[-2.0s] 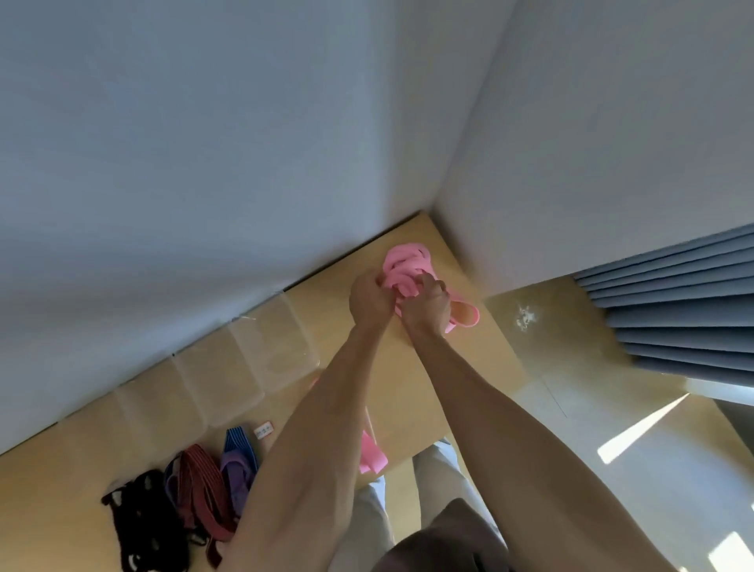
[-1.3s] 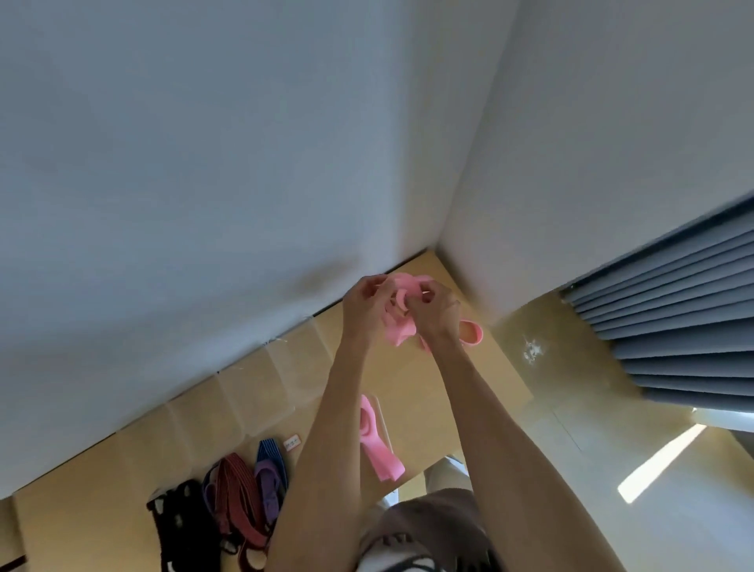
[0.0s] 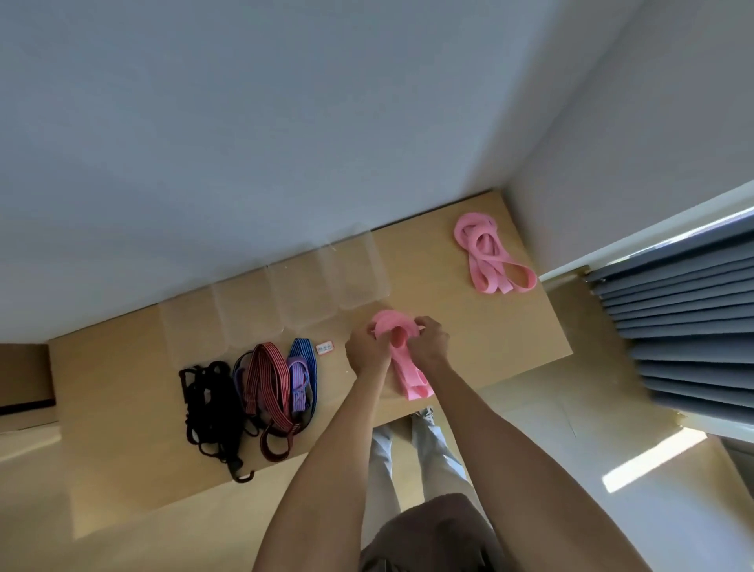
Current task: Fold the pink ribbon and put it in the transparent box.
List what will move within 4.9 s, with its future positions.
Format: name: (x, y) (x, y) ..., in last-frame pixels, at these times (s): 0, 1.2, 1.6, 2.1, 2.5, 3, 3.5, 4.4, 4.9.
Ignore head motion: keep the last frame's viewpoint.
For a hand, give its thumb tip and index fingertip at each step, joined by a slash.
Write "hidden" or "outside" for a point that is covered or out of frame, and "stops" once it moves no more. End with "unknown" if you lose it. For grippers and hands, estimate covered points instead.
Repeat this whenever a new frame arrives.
pink figure-eight band: (401, 342) (402, 348) (402, 346) (422, 342) stops
pink figure-eight band: (495, 256) (495, 256) (495, 256) (495, 256) (488, 239) (491, 243) (515, 225) (380, 356) (362, 362)
left hand: (383, 332)/(384, 328) (382, 327)/(374, 341) (382, 340)/(374, 355) (407, 290)/(406, 285) (474, 234)/(475, 242) (491, 227)/(501, 225) (526, 209)/(523, 200) (359, 343)/(369, 341) (338, 347)/(347, 352)
right hand: (413, 338)/(413, 325) (403, 376)/(415, 361) (418, 348)/(418, 354) (456, 312)/(464, 289) (495, 242)/(498, 243) (504, 240)/(500, 240) (533, 219)/(541, 208) (367, 348)/(391, 338) (367, 354)/(372, 348)

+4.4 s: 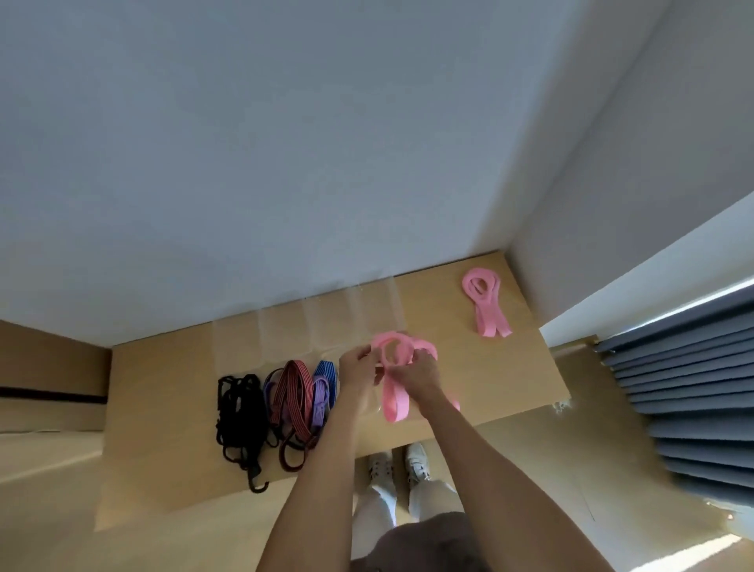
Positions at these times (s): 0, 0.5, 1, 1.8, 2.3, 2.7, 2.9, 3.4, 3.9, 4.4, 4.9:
pink figure-eight band: (395, 374) (377, 386) (364, 388) (356, 373) (356, 373) (356, 373) (356, 373) (356, 373) (356, 373) hidden hidden
pink figure-eight band: (485, 301) (485, 301) (485, 301) (485, 301) (485, 301) (484, 292) (493, 284) (493, 261) (453, 282) (375, 372) (363, 390)
left hand: (378, 359)/(386, 357) (358, 368)/(364, 375) (353, 378)/(350, 376) (434, 286)/(432, 273) (468, 284)/(460, 287) (474, 285)/(476, 281) (487, 275)/(490, 269) (482, 285)/(480, 307) (447, 300)/(461, 283) (363, 360)/(364, 369) (354, 383)/(352, 403)
right hand: (385, 362)/(405, 359) (383, 376)/(387, 372) (358, 381)/(368, 378) (483, 324)/(485, 299) (507, 309)/(503, 299) (494, 301)/(498, 290) (493, 279)/(502, 270) (505, 233)/(497, 243) (476, 241)/(463, 250) (390, 344)/(381, 335) (367, 374)/(370, 374)

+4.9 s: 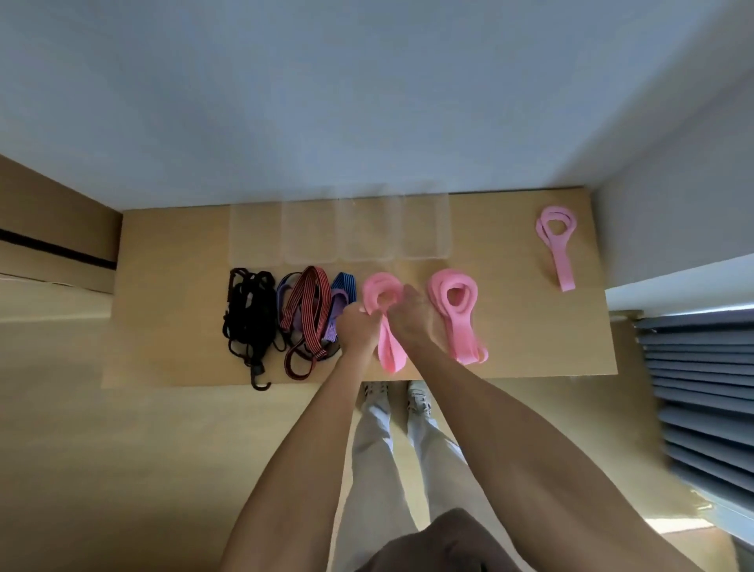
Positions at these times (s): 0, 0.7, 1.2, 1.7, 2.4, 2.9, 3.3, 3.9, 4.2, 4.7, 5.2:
pink figure-eight band: (558, 245) (558, 245) (558, 245) (565, 234) (618, 180) (556, 163) (422, 224) (382, 316) (386, 316) (385, 313) (391, 319)
left hand: (379, 305)/(373, 327) (537, 226)/(539, 216) (543, 231)/(536, 224) (550, 225)/(550, 223) (599, 181)/(627, 168) (548, 146)/(561, 107) (417, 209)/(422, 198) (371, 300)/(370, 292) (372, 295)/(370, 302) (368, 291)/(371, 306) (377, 292)/(376, 284)
right hand: (395, 300)/(398, 300) (576, 262)/(570, 238) (576, 261)/(571, 247) (561, 249)/(579, 243) (626, 186)/(608, 189) (579, 153)/(575, 161) (446, 221)/(460, 196) (382, 332)/(384, 332) (399, 333)/(397, 328) (400, 320)/(404, 307) (433, 320)/(432, 300)

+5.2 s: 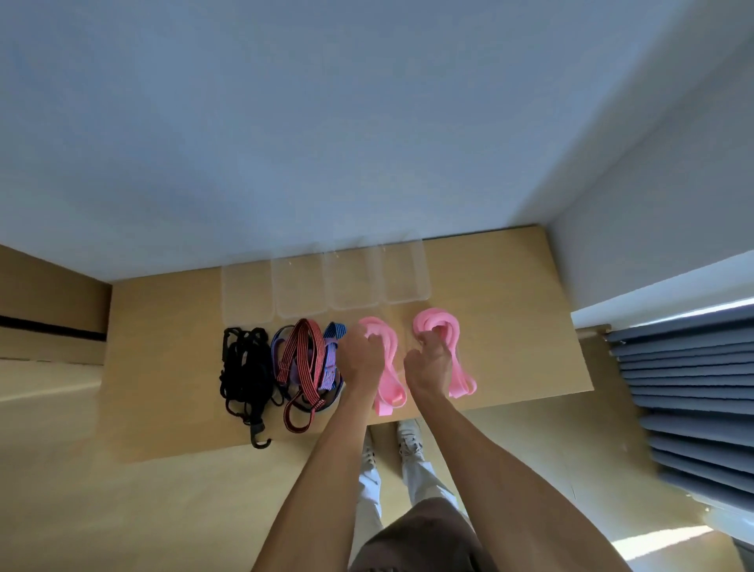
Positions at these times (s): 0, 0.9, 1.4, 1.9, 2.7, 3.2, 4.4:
pink figure-eight band: (449, 346) (446, 340) (454, 315) (481, 285) (463, 252) (493, 203) (500, 195)
left hand: (369, 337)/(367, 329) (437, 327)/(438, 325) (433, 302)/(448, 333) (483, 290)/(493, 278) (474, 242)/(490, 244) (485, 172)/(506, 180) (487, 180)/(483, 183)
right hand: (423, 358)/(420, 339) (457, 330)/(462, 326) (473, 287)/(469, 286) (485, 255)/(480, 262) (476, 238)/(470, 240) (516, 170)/(517, 183) (521, 165)/(520, 170)

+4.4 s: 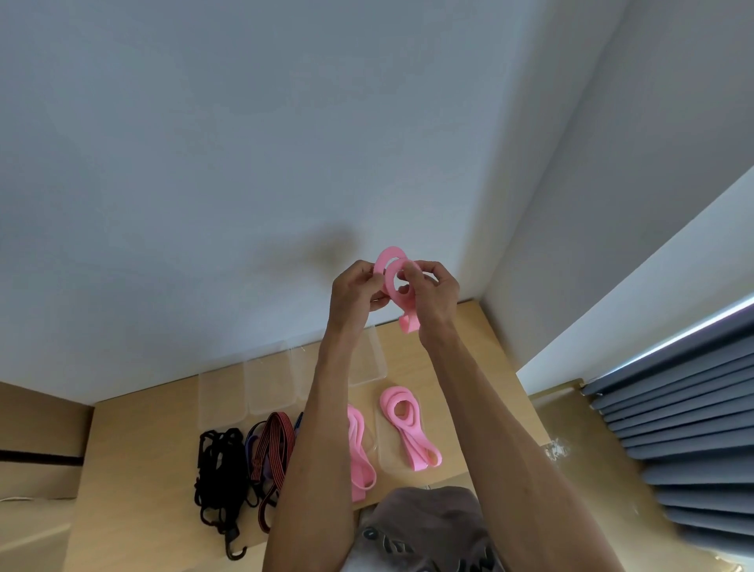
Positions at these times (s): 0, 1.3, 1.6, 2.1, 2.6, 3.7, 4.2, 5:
pink figure-eight band: (399, 289) (387, 281) (384, 294) (386, 297) (399, 310) (409, 333) (410, 322) (413, 323)
left hand: (385, 281)/(385, 282) (370, 275)/(376, 261) (343, 261)/(353, 246) (320, 272)/(324, 259) (389, 268)/(402, 260) (405, 352)/(399, 340) (411, 326)/(401, 306) (398, 309)/(403, 313)
right hand: (408, 268)/(408, 270) (405, 271)/(396, 292) (423, 300)/(413, 308) (446, 331)/(446, 335) (402, 320)/(396, 283) (421, 305)/(408, 318) (423, 302)/(426, 303) (415, 307)/(426, 303)

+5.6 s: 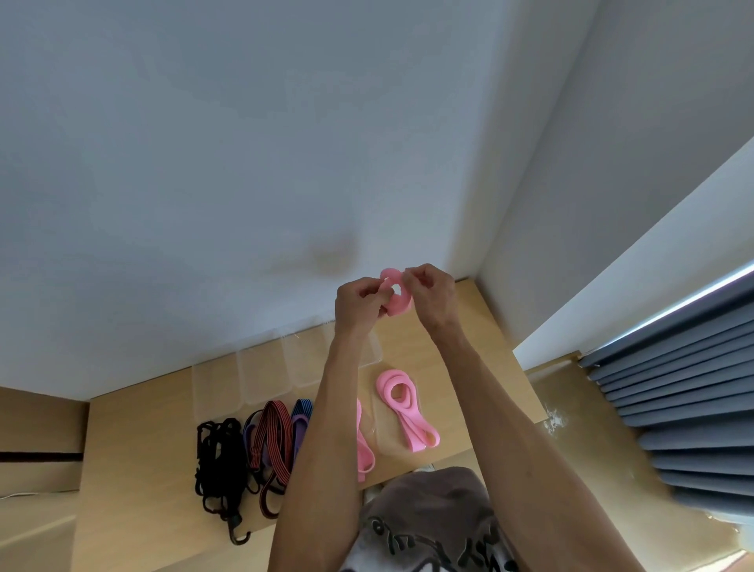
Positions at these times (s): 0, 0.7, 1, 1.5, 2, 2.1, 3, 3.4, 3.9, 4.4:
pink figure-eight band: (395, 291) (394, 303) (397, 296) (402, 297) (410, 299) (411, 298) (401, 302) (410, 296) (396, 302) (391, 325)
left hand: (389, 289)/(391, 295) (370, 270)/(375, 274) (347, 288)/(354, 288) (378, 296)/(388, 294) (416, 298)/(417, 291) (416, 301)/(416, 292) (390, 298)/(387, 297) (405, 283)/(413, 284) (377, 296)/(381, 304) (382, 316)/(378, 322)
right hand: (407, 276)/(403, 282) (421, 297)/(399, 302) (447, 283)/(428, 286) (431, 278)/(418, 281) (430, 275)/(422, 286) (430, 273)/(428, 285) (422, 281)/(418, 289) (424, 287)/(417, 296) (422, 297)/(418, 294) (403, 310)/(402, 313)

